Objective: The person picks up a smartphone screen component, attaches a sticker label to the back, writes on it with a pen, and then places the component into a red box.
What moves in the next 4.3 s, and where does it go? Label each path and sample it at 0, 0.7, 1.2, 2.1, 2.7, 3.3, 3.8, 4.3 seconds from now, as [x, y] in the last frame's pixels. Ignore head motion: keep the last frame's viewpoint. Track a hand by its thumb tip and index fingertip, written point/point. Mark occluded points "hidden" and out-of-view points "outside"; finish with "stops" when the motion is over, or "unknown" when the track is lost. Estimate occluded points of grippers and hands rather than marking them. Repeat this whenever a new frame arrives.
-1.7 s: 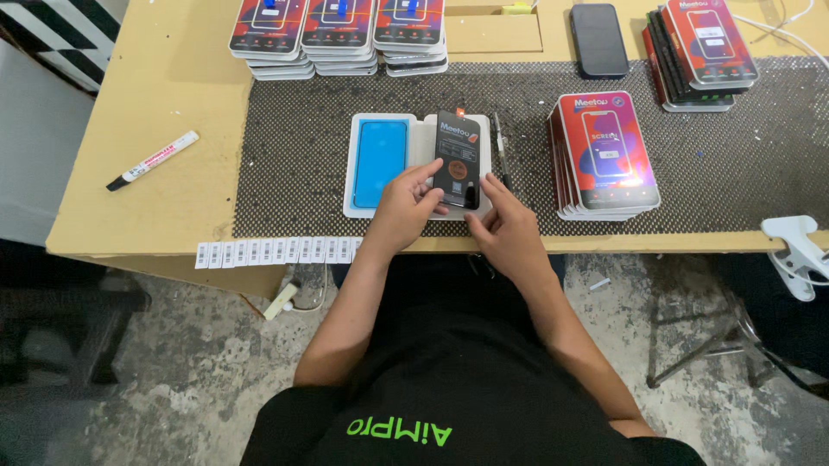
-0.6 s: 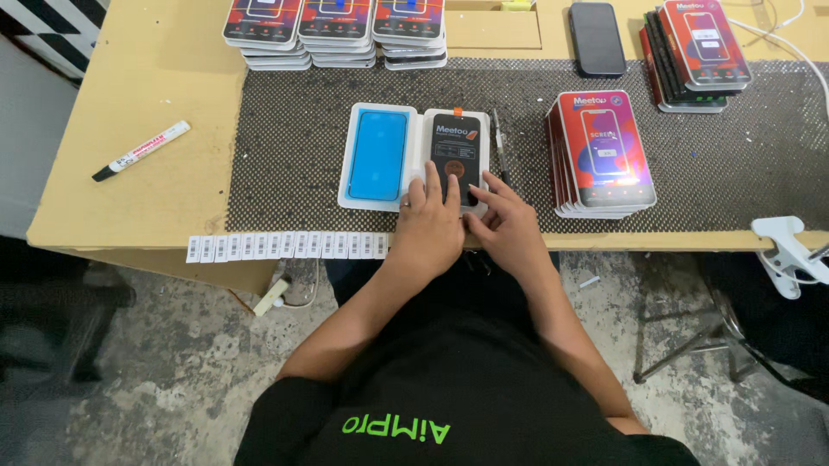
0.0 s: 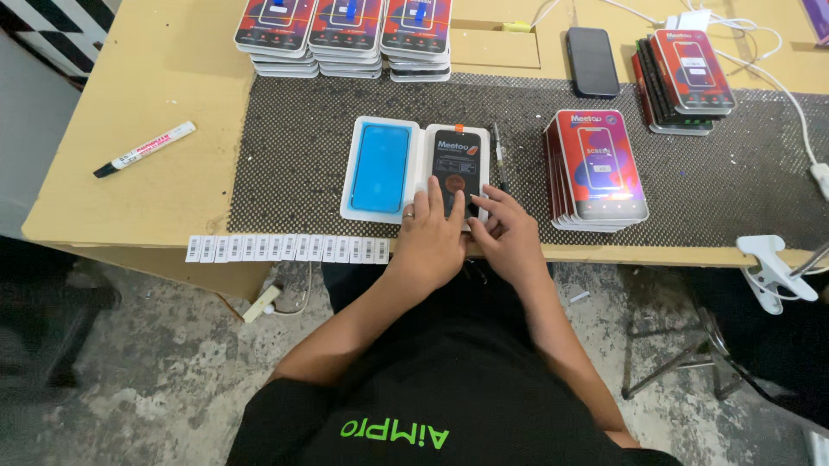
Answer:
red hinged screen box with white interior: [416, 172] [416, 172] [412, 182] [436, 166] [443, 175] [440, 178] [439, 180] [447, 183]
left hand: [461, 235]/[459, 193] [467, 223]/[450, 183] [362, 219]/[340, 187] [448, 260]/[443, 190] [457, 255]/[458, 226] [444, 240]/[443, 197] [430, 238]/[440, 204] [423, 236]/[429, 198]
right hand: [475, 221]/[476, 198] [477, 219]/[473, 200] [484, 220]/[484, 194] [497, 223]/[492, 178] [472, 221]/[468, 189] [461, 209]/[462, 175] [449, 195]/[460, 160] [448, 248]/[465, 194]

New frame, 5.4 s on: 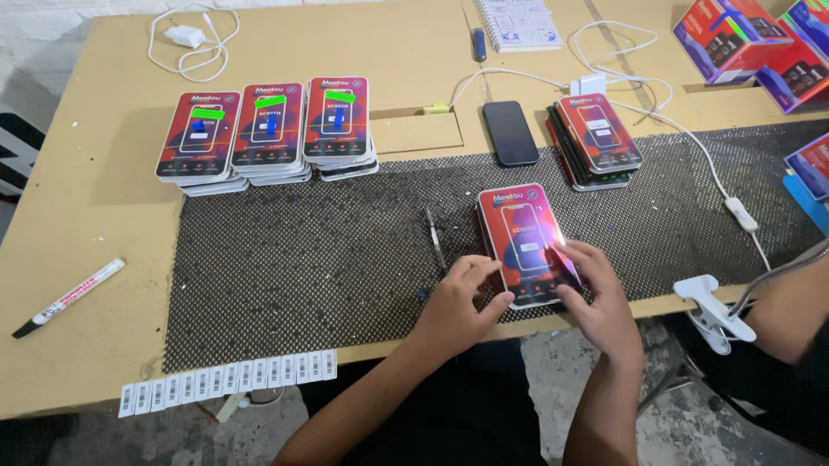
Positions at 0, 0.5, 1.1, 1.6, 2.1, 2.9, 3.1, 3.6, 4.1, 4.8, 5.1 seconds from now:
red hinged screen box with white interior: [526, 246] [528, 243] [403, 281] [386, 293] [387, 298] [398, 295] [401, 296] [397, 292] [396, 280] hidden hidden
stack of red screen boxes: [518, 254] [520, 248] [397, 247] [378, 259] [379, 264] [394, 273] [396, 272] [392, 272] [386, 262] [382, 267] [382, 268]
red screen box with green sticker and blue tape: hidden hidden [388, 204] [365, 218] [364, 224] [338, 239] [275, 248] [242, 310] [350, 316] [385, 303] [388, 304]
left hand: [511, 297]/[503, 264] [531, 287]/[493, 251] [368, 316]/[332, 249] [356, 329]/[313, 271] [359, 324]/[323, 275] [287, 337]/[334, 262] [256, 313]/[279, 263] [239, 321]/[204, 335] [336, 331]/[321, 308] [368, 330]/[303, 283] [375, 325]/[319, 265]
right hand: [555, 290]/[555, 246] [534, 267]/[549, 228] [413, 300]/[434, 258] [397, 304]/[416, 262] [395, 307]/[408, 272] [407, 310]/[418, 268] [407, 308]/[419, 269] [401, 307]/[412, 275] [396, 309]/[405, 270] [408, 312]/[411, 265] [405, 319]/[390, 289]

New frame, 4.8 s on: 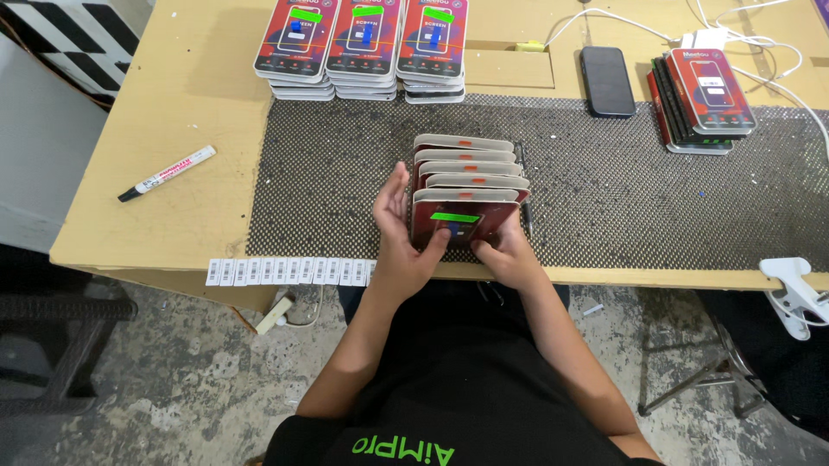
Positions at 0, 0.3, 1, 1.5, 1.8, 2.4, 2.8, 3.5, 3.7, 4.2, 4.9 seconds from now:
stack of red screen boxes: [469, 181] [466, 184] [468, 188] [468, 191] [468, 192] [482, 169] [593, 162] [656, 177] [657, 174] [662, 175] [663, 179]
red screen box with green sticker and blue tape: [464, 219] [464, 223] [467, 224] [468, 228] [467, 227] [476, 207] [599, 155] [667, 168] [667, 166] [673, 170] [673, 174]
left hand: [453, 233]/[398, 178] [452, 238]/[409, 169] [453, 240]/[417, 171] [451, 242]/[418, 175] [452, 241]/[418, 174] [456, 219]/[433, 162] [601, 158]/[557, 159] [652, 165]/[617, 182] [653, 197]/[622, 203] [689, 200]/[625, 173] [690, 236]/[632, 180]
right hand: [477, 238]/[490, 191] [473, 243]/[465, 211] [497, 249]/[530, 190] [501, 266]/[526, 203] [500, 258]/[539, 192] [486, 230]/[497, 211] [609, 187]/[597, 185] [682, 187]/[677, 200] [675, 188]/[664, 199] [723, 195]/[713, 177] [717, 205]/[707, 180]

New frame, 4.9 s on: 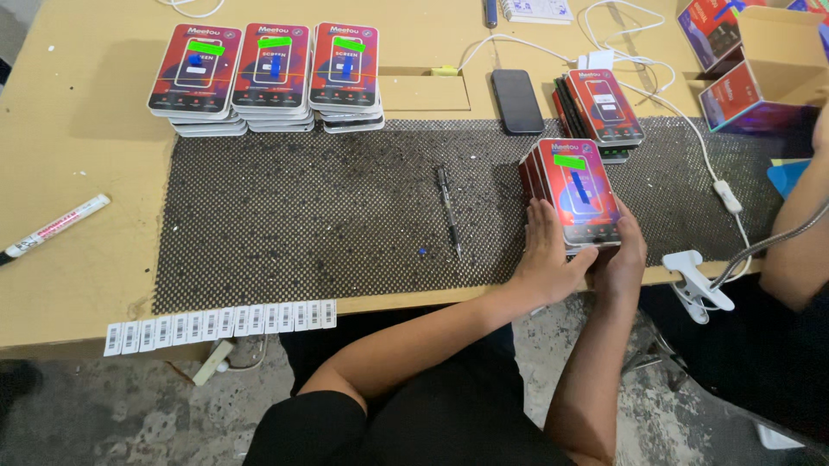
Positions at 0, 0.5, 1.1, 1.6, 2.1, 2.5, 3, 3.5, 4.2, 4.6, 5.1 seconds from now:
left hand: [598, 251]/[545, 199] [600, 261]/[550, 209] [550, 269]/[525, 228] [401, 164]/[399, 152] [364, 164]/[347, 154] [344, 162]/[345, 154] [331, 128]/[335, 122] [322, 124]/[332, 118] [324, 129]/[335, 119] stops
right hand: [617, 218]/[607, 195] [614, 229]/[624, 207] [632, 265]/[646, 256] [406, 173]/[397, 150] [377, 100]/[398, 97] [387, 89]/[393, 92] [386, 64]/[388, 73] stops

